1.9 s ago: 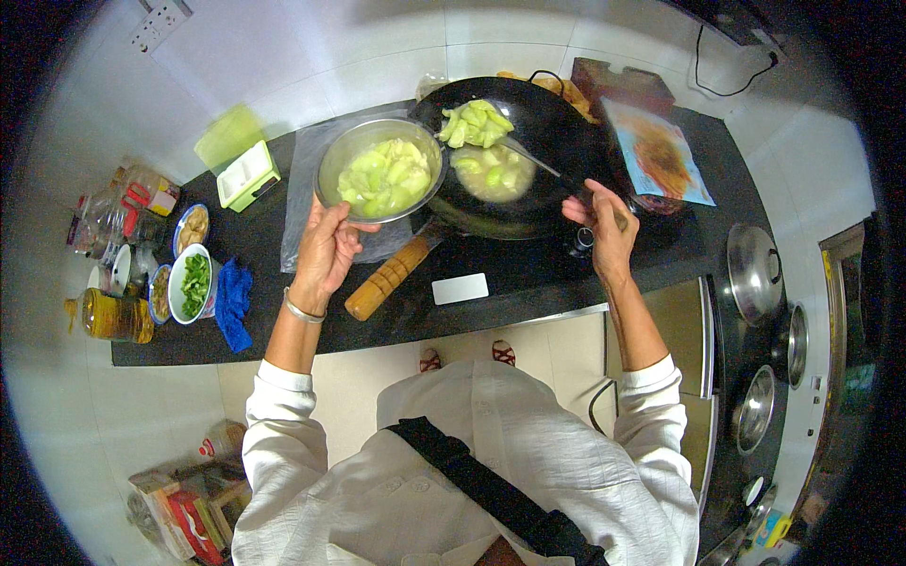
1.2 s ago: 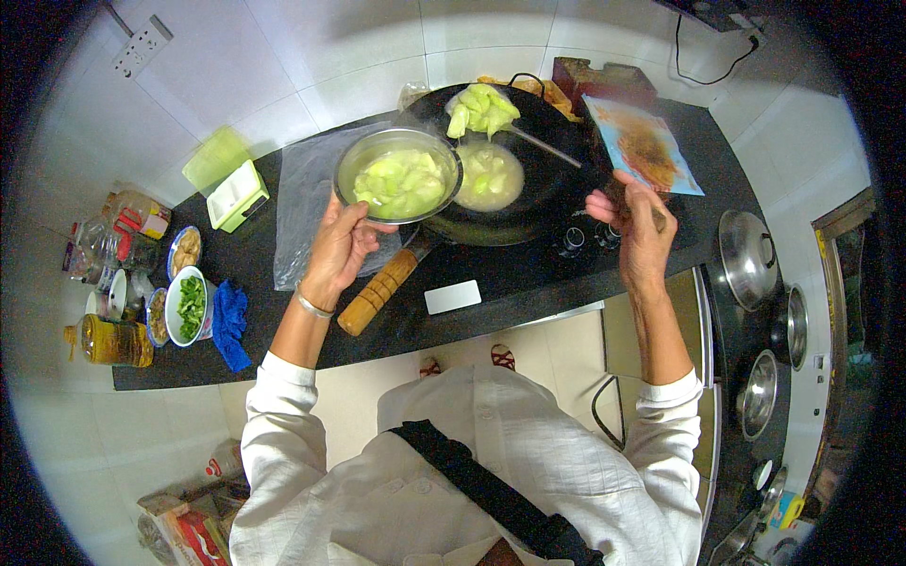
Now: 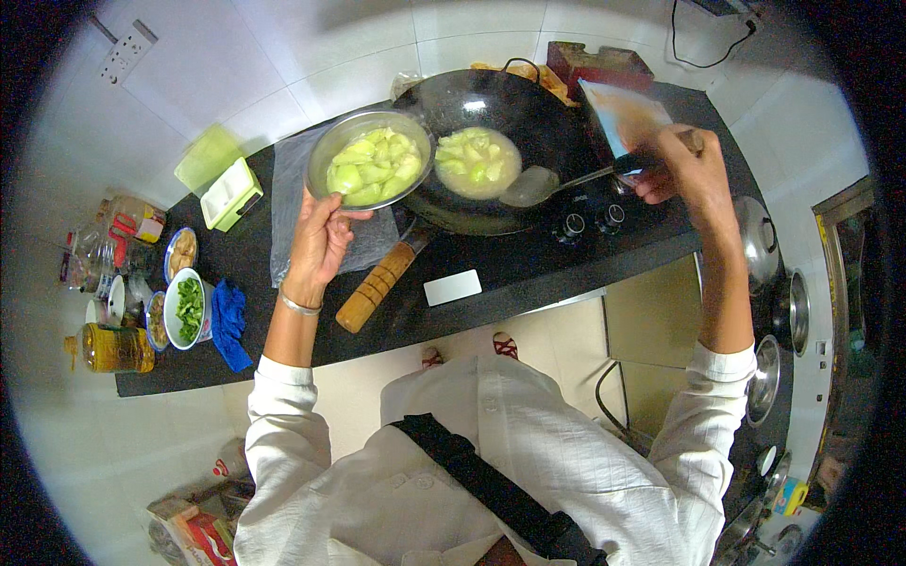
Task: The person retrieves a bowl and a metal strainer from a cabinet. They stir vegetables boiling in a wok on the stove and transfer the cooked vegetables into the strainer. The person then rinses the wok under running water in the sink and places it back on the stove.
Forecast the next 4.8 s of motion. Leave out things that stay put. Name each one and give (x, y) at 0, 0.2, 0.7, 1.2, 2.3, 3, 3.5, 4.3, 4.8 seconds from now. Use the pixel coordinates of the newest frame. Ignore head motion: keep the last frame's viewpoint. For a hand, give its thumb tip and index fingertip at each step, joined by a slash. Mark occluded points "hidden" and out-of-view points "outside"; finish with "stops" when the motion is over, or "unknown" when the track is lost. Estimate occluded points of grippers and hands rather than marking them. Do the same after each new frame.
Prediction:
small steel bowl: (369, 160) (370, 162) (358, 170) (351, 173) (351, 178) (363, 171) (392, 164) (359, 171) (343, 178)
metal spatula with wooden handle: (595, 175) (567, 170) (516, 153) (518, 148) (522, 144) (526, 138) (512, 158) (581, 173) (546, 158)
left hand: (336, 195)/(329, 170) (334, 198)/(327, 170) (325, 207)/(316, 179) (319, 213)/(311, 184) (318, 216)/(310, 186) (332, 208)/(323, 178) (359, 197)/(348, 166) (326, 207)/(318, 179) (314, 216)/(302, 189)
right hand: (654, 131)/(640, 142) (627, 152)/(612, 157) (572, 172)/(560, 166) (572, 160)/(558, 154) (587, 148)/(571, 146) (597, 169)/(580, 159) (624, 226)/(607, 204) (649, 117)/(635, 138) (613, 114)/(600, 126)

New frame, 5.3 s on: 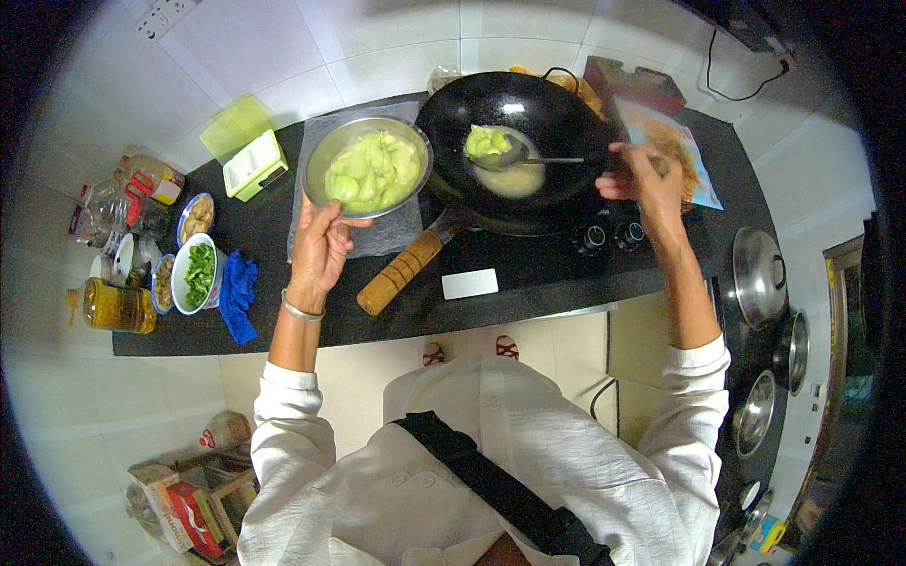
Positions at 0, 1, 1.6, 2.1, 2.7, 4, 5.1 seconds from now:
small steel bowl: (367, 167) (378, 163) (404, 158) (393, 158) (376, 168) (357, 191) (272, 290)
metal spatula with wooden handle: (562, 161) (537, 153) (525, 163) (599, 158) (558, 168) (457, 174) (584, 157)
left hand: (336, 203)/(327, 173) (343, 197)/(334, 165) (370, 186)/(361, 154) (355, 194)/(347, 166) (340, 202)/(333, 176) (338, 225)/(323, 198) (278, 318)/(266, 309)
right hand: (629, 145)/(613, 150) (604, 185)/(590, 177) (630, 245)/(615, 219) (646, 187)/(637, 177) (612, 176)/(597, 172) (575, 223)/(560, 203) (677, 207)/(662, 192)

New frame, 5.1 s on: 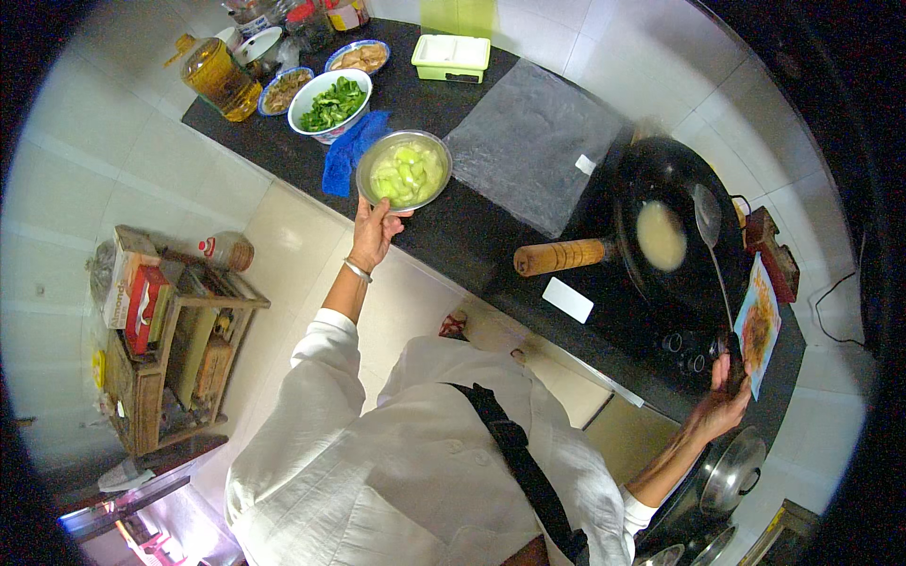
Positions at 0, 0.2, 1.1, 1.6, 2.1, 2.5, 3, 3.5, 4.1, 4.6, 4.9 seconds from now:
metal spatula with wooden handle: (722, 289) (720, 300) (666, 302) (647, 446) outside outside outside outside outside stops
black wok with wooden handle: (675, 226) (675, 226) (672, 227) (704, 381) outside outside outside outside outside stops
left hand: (388, 199)/(379, 182) (391, 201)/(387, 200) (550, 234)/(558, 248) (552, 376)/(551, 392) outside outside outside outside outside stops
right hand: (749, 380)/(746, 360) (745, 386)/(741, 366) (671, 416)/(676, 398) outside outside outside outside outside outside outside outside

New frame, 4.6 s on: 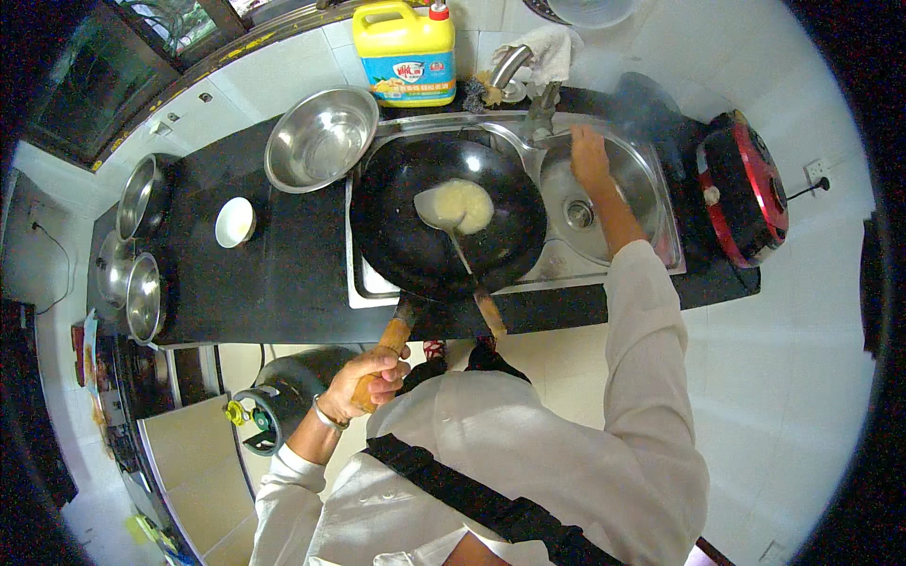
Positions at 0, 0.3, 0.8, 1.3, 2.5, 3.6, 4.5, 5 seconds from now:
metal spatula with wooden handle: (463, 258) (463, 258) (483, 223) (504, 240) (516, 239) (526, 188) (503, 225) (489, 201)
black wok with wooden handle: (449, 216) (447, 213) (451, 212) (456, 212) (442, 198) (451, 200) (438, 216) (439, 218)
left hand: (389, 358)/(404, 356) (401, 353)/(414, 350) (407, 342)/(420, 342) (417, 325)/(417, 334) (404, 304)/(399, 313) (416, 365)/(427, 350) (402, 366)/(414, 351) (394, 363)/(410, 351)
right hand: (579, 152)/(574, 125) (548, 203)/(532, 173) (505, 238)/(502, 231) (551, 226)/(540, 231) (558, 232)/(549, 234) (577, 163)/(564, 164) (543, 206)/(532, 207) (529, 208)/(519, 201)

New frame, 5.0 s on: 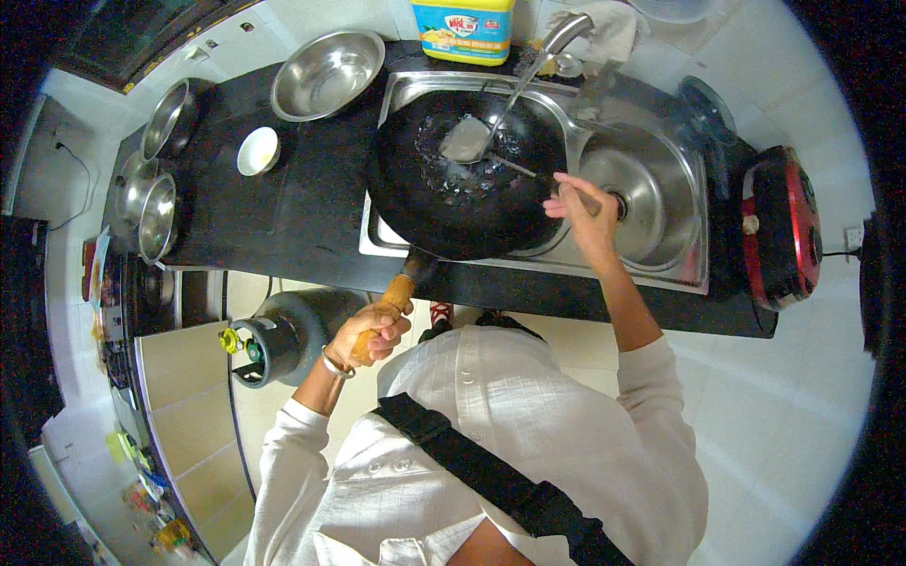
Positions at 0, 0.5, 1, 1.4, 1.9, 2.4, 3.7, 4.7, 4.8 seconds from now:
metal spatula with wooden handle: (524, 170) (537, 187) (563, 171) (555, 172) (546, 174) (538, 183) (517, 127) (544, 163) (530, 152)
black wok with wooden handle: (466, 175) (469, 177) (445, 143) (432, 131) (471, 163) (476, 168) (485, 176) (472, 173) (479, 176)
left hand: (389, 317)/(409, 308) (392, 320)/(409, 312) (386, 315)/(386, 289) (367, 302)/(368, 286) (385, 312)/(406, 301) (400, 317)/(421, 307) (404, 321)/(427, 310) (400, 313)/(421, 302) (400, 315)/(422, 306)
right hand: (564, 185)/(555, 175) (586, 181)/(576, 178) (589, 208)/(583, 190) (572, 181)/(568, 165) (588, 181)/(578, 176) (593, 198)/(582, 193) (576, 131)/(564, 124) (603, 185)/(594, 176) (594, 172)/(584, 162)

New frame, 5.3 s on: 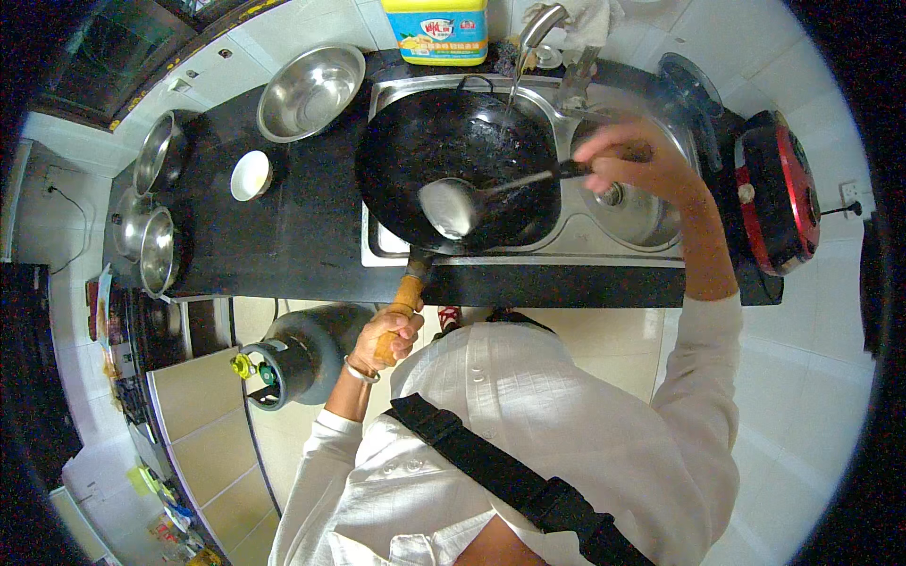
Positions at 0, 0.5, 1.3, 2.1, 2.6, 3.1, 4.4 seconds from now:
metal spatula with wooden handle: (524, 180) (530, 156) (558, 183) (533, 164) (537, 173) (551, 170) (534, 164)
black wok with wooden handle: (457, 173) (462, 172) (452, 179) (450, 172) (443, 163) (425, 146) (472, 163)
left hand: (402, 319)/(420, 307) (404, 316)/(424, 306) (394, 320)/(410, 312) (380, 314)/(400, 308) (386, 317)/(392, 306) (383, 318)/(385, 304) (419, 322)/(436, 305)
right hand: (599, 166)/(584, 161) (585, 166)/(576, 160) (613, 175)/(602, 174) (585, 185)/(575, 179) (592, 192)/(580, 185) (611, 176)/(598, 173) (604, 143)/(591, 142)

